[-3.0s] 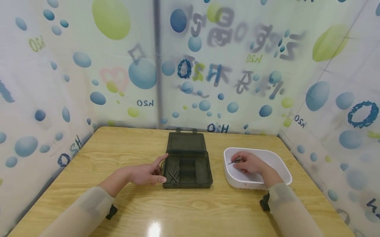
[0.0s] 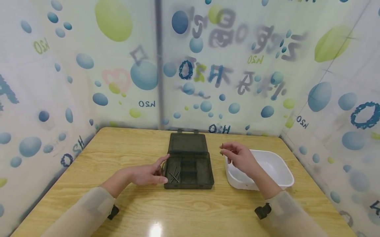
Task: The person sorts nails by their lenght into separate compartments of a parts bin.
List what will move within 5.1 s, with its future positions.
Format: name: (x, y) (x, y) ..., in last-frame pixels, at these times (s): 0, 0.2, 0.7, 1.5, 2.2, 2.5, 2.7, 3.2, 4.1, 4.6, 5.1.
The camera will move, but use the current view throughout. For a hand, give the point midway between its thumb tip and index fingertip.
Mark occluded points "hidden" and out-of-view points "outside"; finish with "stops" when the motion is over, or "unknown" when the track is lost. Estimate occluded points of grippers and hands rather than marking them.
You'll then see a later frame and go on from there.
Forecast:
long metal nail: (221, 147) (214, 149) (197, 154) (178, 167) hidden hidden hidden hidden hidden hidden hidden
right hand: (218, 149) (211, 150) (195, 154) (176, 167) (198, 158) (219, 154) (231, 155) (237, 164) stops

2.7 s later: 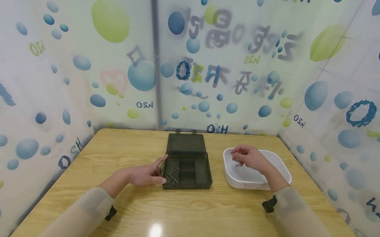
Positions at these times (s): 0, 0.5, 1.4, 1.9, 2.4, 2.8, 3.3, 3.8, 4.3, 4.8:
long metal nail: hidden hidden hidden hidden hidden hidden hidden (235, 164) (236, 163) (236, 156)
right hand: (229, 155) (235, 163) (236, 165) (237, 166) (235, 164) (236, 165) (236, 165) (235, 167) (235, 166) (233, 159)

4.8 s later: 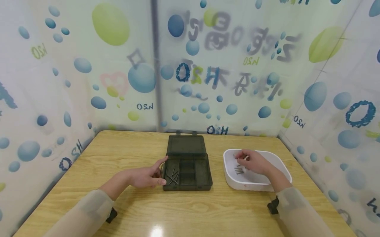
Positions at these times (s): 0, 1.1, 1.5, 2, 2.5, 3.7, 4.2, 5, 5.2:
long metal nail: (236, 157) (199, 154) (188, 158) (178, 165) hidden hidden hidden hidden hidden
right hand: (233, 160) (196, 157) (184, 161) (174, 166) (174, 166) (237, 169) (238, 173) stops

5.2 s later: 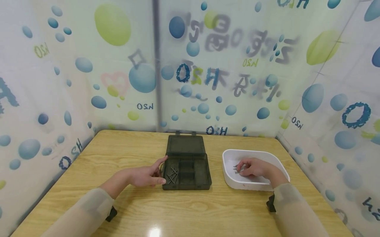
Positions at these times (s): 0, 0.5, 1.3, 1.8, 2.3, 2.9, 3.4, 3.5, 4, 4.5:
short metal nail: (239, 172) (238, 172) (237, 165) (227, 158) (211, 161) (203, 164) (196, 176) stops
right hand: (236, 173) (236, 173) (234, 164) (224, 157) (209, 160) (200, 164) (200, 163) (202, 162) (219, 157) (232, 166)

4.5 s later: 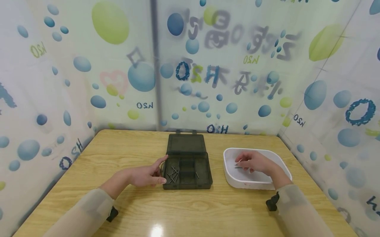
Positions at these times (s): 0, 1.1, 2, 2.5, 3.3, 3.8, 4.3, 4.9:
short metal nail: hidden (240, 169) (238, 167) (235, 163) (217, 155) (208, 157) (203, 162) (204, 167)
right hand: (233, 164) (237, 170) (236, 169) (231, 162) (214, 155) (205, 158) (201, 162) (200, 163)

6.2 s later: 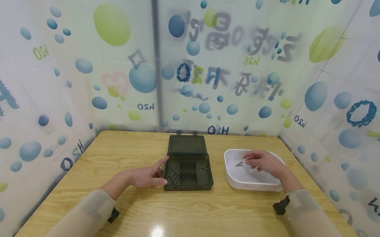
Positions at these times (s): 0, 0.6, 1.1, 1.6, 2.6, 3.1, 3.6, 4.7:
short metal nail: (249, 164) (249, 164) (249, 164) (249, 167) (249, 166) (239, 155) (223, 154) (204, 165)
right hand: (241, 160) (247, 164) (246, 166) (247, 169) (247, 167) (236, 155) (219, 153) (201, 165)

